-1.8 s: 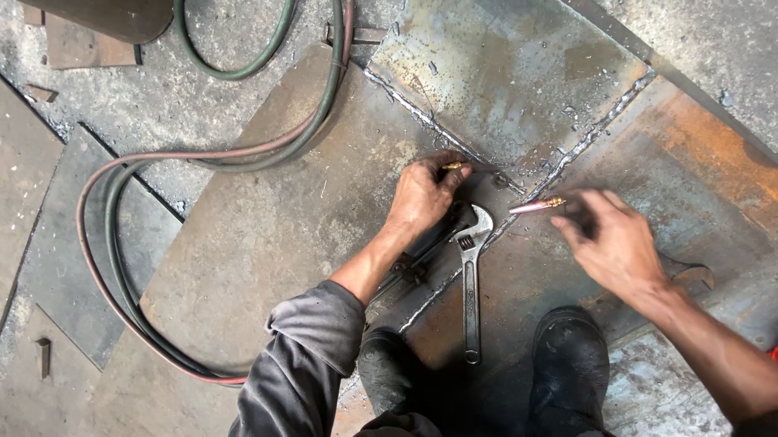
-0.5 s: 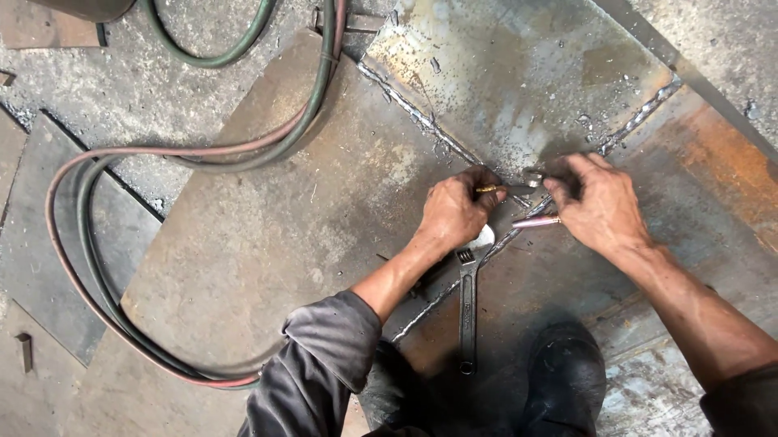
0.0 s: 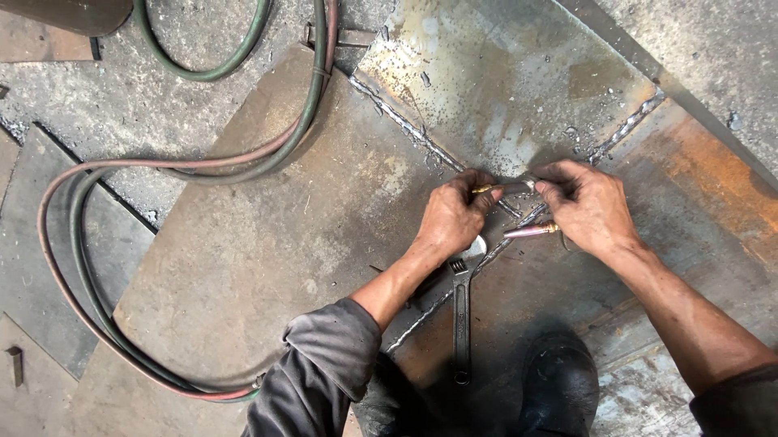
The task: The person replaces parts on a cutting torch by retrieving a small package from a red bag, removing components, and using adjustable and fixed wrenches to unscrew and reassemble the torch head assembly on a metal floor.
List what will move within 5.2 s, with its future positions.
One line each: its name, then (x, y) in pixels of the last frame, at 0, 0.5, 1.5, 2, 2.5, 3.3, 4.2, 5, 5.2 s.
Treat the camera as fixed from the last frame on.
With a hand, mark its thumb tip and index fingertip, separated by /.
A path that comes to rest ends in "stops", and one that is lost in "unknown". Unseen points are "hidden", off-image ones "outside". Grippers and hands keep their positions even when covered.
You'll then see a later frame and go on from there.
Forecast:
long metal cutting torch: (419, 286) (399, 302) (373, 321) (376, 342) (378, 344) (388, 351) (386, 350) (380, 344) (381, 344)
rusty open-end wrench: (660, 296) (660, 296) (660, 296) (660, 296) (660, 296) (660, 296) (660, 296) (653, 309) (618, 314)
dark nozzle with brass end: (498, 187) (532, 214) (511, 264) (508, 253) (489, 286) (511, 296) (501, 278) (491, 262) (492, 266)
metal nozzle retaining nut: (530, 182) (546, 214) (519, 264) (510, 253) (490, 284) (504, 299) (498, 285) (493, 272) (494, 275)
left hand: (499, 193)/(494, 184) (499, 217)/(518, 214) (374, 335)/(364, 318) (377, 355)/(371, 336) (381, 355)/(373, 345) (381, 355)/(385, 344) (388, 358)/(381, 348) (385, 354)/(379, 338) (385, 355)/(378, 337)
right hand: (542, 188)/(542, 175) (581, 218)/(568, 202) (543, 269)/(533, 255) (533, 254)/(527, 240) (522, 304)/(489, 269) (511, 317)/(508, 287) (727, 360)/(755, 351) (642, 342)/(672, 320) (632, 346)/(636, 323)

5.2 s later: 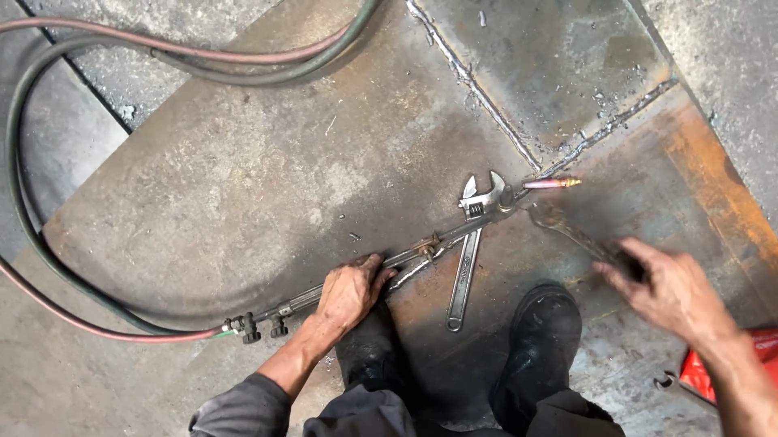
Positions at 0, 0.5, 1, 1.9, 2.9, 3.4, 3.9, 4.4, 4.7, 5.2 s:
long metal cutting torch: (383, 266) (381, 267) (382, 266) (388, 272) (383, 265) (392, 274) (386, 262) (387, 268) (404, 276) (397, 269)
rusty open-end wrench: (593, 248) (589, 208) (554, 242) (518, 156) (490, 268) (545, 149) (510, 270) (450, 217) (505, 177) (631, 169)
dark nozzle with brass end: (507, 193) (511, 200) (509, 194) (528, 226) (522, 193) (541, 228) (524, 195) (539, 218) (548, 232) (540, 226)
metal nozzle retaining nut: (507, 202) (513, 205) (509, 200) (528, 224) (516, 200) (541, 227) (519, 201) (536, 219) (546, 231) (543, 227)
left hand: (392, 271)/(382, 258) (391, 273)/(380, 261) (391, 272)/(381, 259) (391, 279)/(381, 268) (392, 271)/(380, 259) (391, 283)/(380, 271) (392, 270)/(382, 259) (396, 275)/(385, 262) (403, 286)/(392, 270) (398, 280)/(384, 271)
right hand: (605, 269)/(607, 254) (600, 229)/(605, 202) (572, 291)/(550, 256) (490, 133)/(509, 75) (493, 322)/(459, 300) (520, 105)/(537, 77) (514, 325)/(497, 286) (438, 250)/(423, 192) (458, 163)/(482, 139) (635, 149)/(634, 152)

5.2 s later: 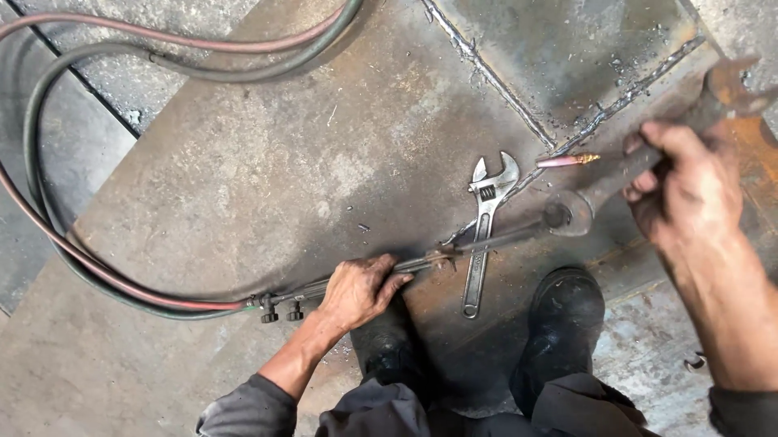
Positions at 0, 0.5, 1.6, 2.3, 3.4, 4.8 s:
long metal cutting torch: (407, 266) (400, 263) (371, 256) (362, 258) (363, 263) (364, 269)
silver adjustable wrench: (483, 232) (483, 232) (483, 232) (555, 290) (549, 279) (537, 271)
rusty open-end wrench: (650, 152) (610, 162) (641, 165) stops
dark nozzle with brass end: (554, 216) (533, 192) (466, 172) (462, 175) (457, 176) (459, 181)
metal nozzle retaining nut: (557, 217) (538, 204) (473, 187) (468, 191) stops
left hand: (408, 277)/(394, 268) (410, 275)/(390, 273) (380, 261)/(365, 258) (382, 259)/(370, 249) (382, 265)/(369, 253) (457, 295)/(442, 294)
right hand: (654, 130)/(654, 133) (623, 137)/(621, 137) (473, 254)/(512, 241) (534, 281)/(547, 259) (496, 223)/(498, 236) (485, 210)/(497, 251)

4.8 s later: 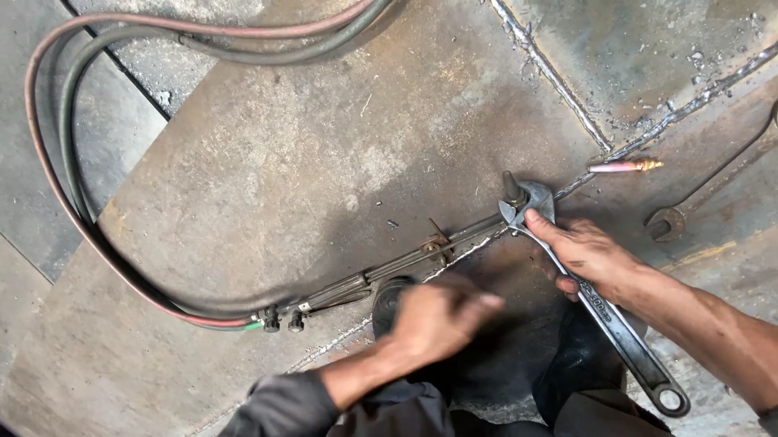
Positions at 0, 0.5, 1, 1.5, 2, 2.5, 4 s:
silver adjustable wrench: (587, 291) (575, 285) (571, 280) (573, 271) (574, 274) (570, 279) (565, 282)
rusty open-end wrench: (723, 174) (723, 174) (723, 174) (715, 203) (605, 158) (597, 147) (590, 150)
left hand: (492, 305)/(474, 299) (581, 309)/(596, 313) (591, 302)/(605, 309) (588, 292)/(597, 324) (591, 294)/(600, 327) (594, 309)/(604, 321) (592, 324)/(605, 328)
right hand: (529, 214)/(539, 259) (521, 215)/(522, 245) (604, 231)/(617, 211) (727, 217)/(701, 192) (634, 196)/(583, 168) (594, 181)/(565, 169) (579, 180)/(563, 168)

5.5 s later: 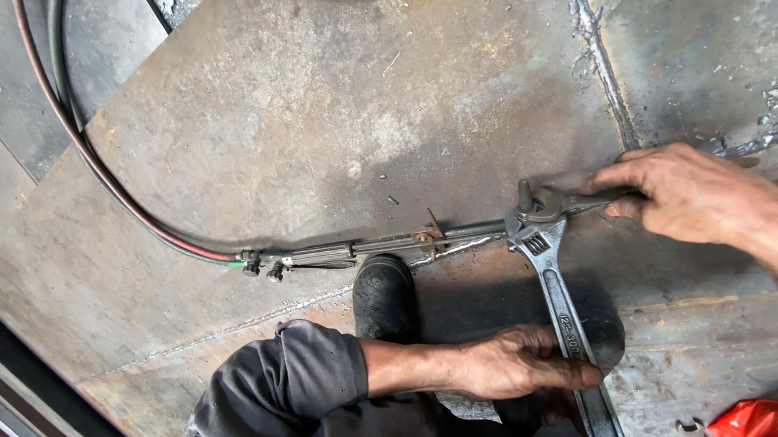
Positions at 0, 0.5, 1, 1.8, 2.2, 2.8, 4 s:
long metal cutting torch: (387, 245) (387, 245) (387, 245) (387, 245) (387, 245) (352, 242) (351, 258)
silver adjustable wrench: (565, 322) (571, 324) (578, 319) (580, 328) (583, 347) (542, 361) (532, 379)
rusty open-end wrench: (644, 192) (641, 205) (639, 216) (630, 261) (637, 273) (610, 316) (636, 288)
dark nozzle with brass end: (525, 193) (525, 193) (525, 193) (525, 193) (525, 193) (500, 214) (493, 235)
metal nozzle retaining nut: (529, 209) (534, 212) (528, 213) (510, 221) (512, 229) (484, 243) (495, 248)
left hand: (581, 380)/(588, 383) (587, 372)/(593, 386) (593, 355)/(610, 353) (618, 369)/(615, 372) (600, 347)/(619, 361) (565, 319)/(578, 339) (554, 330)/(569, 356)
right hand: (613, 219)/(598, 193) (626, 238)/(633, 212) (633, 235)/(648, 215) (597, 265)/(647, 269) (609, 286)/(657, 267) (595, 332)/(631, 328) (617, 317)/(657, 270)

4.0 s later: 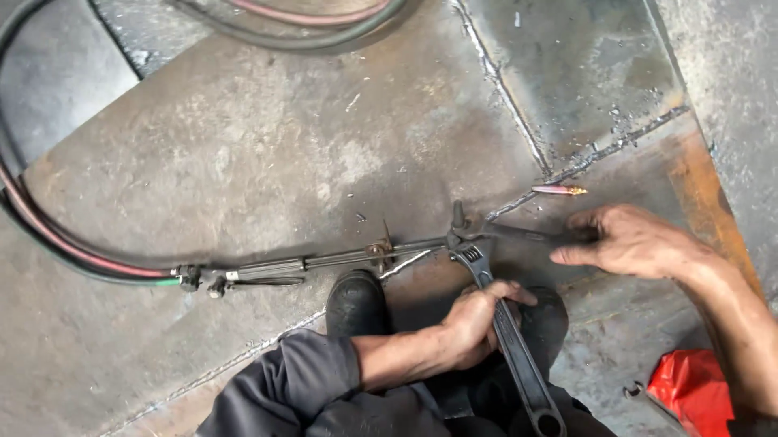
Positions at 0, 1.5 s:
silver adjustable wrench: (506, 330) (519, 310)
rusty open-end wrench: (562, 238) (629, 256)
left hand: (514, 284)/(529, 301) (544, 313)/(528, 350)
right hand: (555, 258)/(571, 226) (625, 285)/(625, 279)

